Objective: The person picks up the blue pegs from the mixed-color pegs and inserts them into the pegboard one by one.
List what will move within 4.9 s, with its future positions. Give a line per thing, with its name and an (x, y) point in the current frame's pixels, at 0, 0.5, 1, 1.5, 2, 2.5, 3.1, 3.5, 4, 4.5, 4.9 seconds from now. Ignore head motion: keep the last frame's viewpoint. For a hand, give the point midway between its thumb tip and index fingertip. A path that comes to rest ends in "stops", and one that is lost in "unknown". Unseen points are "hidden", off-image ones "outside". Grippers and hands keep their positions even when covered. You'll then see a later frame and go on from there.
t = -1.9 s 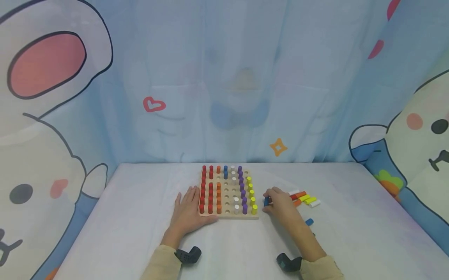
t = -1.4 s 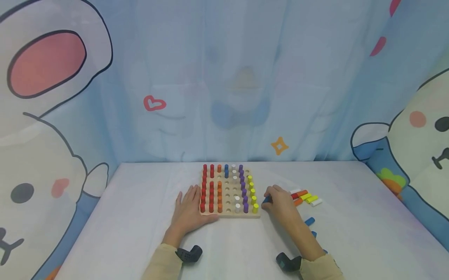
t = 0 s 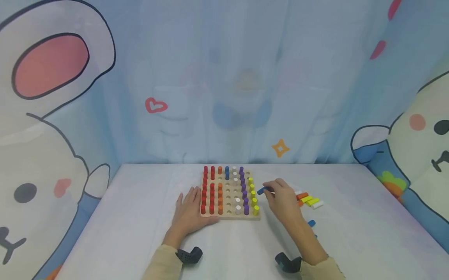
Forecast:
blue cylindrical peg: (262, 190) (252, 184) (240, 177) (231, 179) (229, 180) stops
right hand: (274, 187) (263, 181) (252, 175) (243, 176) (241, 178) (240, 179) (239, 180) (239, 179) (239, 179) (242, 178) (254, 177)

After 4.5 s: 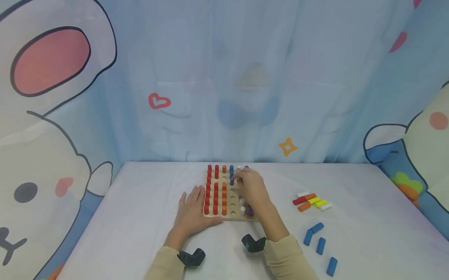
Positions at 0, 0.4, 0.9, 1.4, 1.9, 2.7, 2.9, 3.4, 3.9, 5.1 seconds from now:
blue cylindrical peg: (317, 228) (317, 228) (317, 228) (317, 228) (317, 228) (317, 227) (316, 227) (317, 225) (315, 221) (309, 215)
right hand: (247, 178) (260, 178) (314, 195) (328, 212) (326, 228) (325, 230) (326, 230) (326, 229) (324, 225) (317, 216)

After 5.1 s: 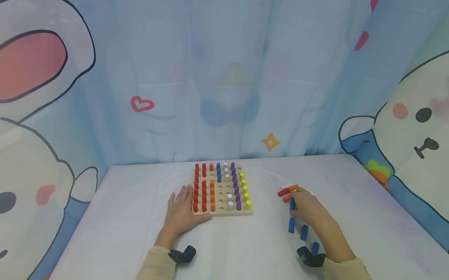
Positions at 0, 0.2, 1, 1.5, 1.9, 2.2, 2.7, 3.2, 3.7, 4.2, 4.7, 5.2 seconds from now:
blue cylindrical peg: (293, 205) (291, 205) (278, 203) (274, 203) (273, 202) (272, 202) (270, 203) (264, 198) (258, 195) (254, 193) (252, 186) (251, 180)
right hand: (301, 205) (299, 205) (286, 204) (282, 201) (281, 198) (281, 199) (279, 198) (274, 192) (268, 190) (266, 187) (265, 181) (263, 176)

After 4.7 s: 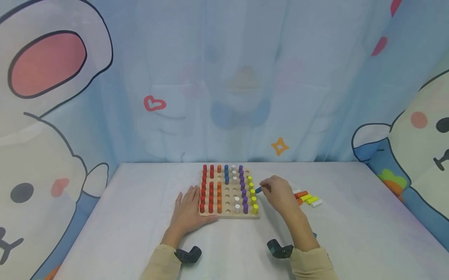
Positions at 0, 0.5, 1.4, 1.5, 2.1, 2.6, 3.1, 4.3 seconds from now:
blue cylindrical peg: (260, 190) (259, 184) (235, 182) (233, 184) (228, 188) stops
right hand: (273, 185) (272, 180) (247, 178) (245, 179) (238, 183) stops

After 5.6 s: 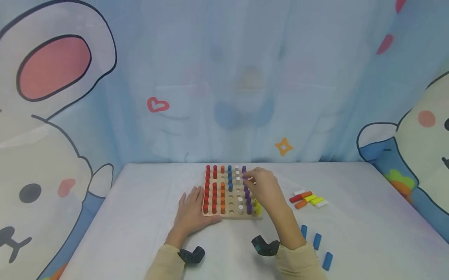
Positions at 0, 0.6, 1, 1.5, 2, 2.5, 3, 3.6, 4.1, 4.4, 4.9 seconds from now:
blue cylindrical peg: (304, 232) (304, 232) (304, 232) (304, 232) (304, 232) (304, 233) (303, 231) (295, 228) (284, 224) (274, 223) (268, 221)
right hand: (256, 179) (289, 196) (298, 201) (308, 215) (312, 228) (311, 231) (309, 231) (301, 228) (291, 227) (282, 224) (276, 222)

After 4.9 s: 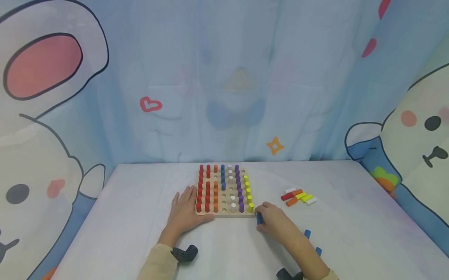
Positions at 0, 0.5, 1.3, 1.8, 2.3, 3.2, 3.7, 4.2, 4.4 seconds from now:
blue cylindrical peg: (260, 219) (259, 217) (258, 213) (258, 212) (259, 215) (251, 223) (246, 218) (236, 203) (235, 201)
right hand: (267, 220) (267, 218) (266, 214) (266, 212) (267, 215) (262, 220) (256, 215) (248, 203) (247, 201)

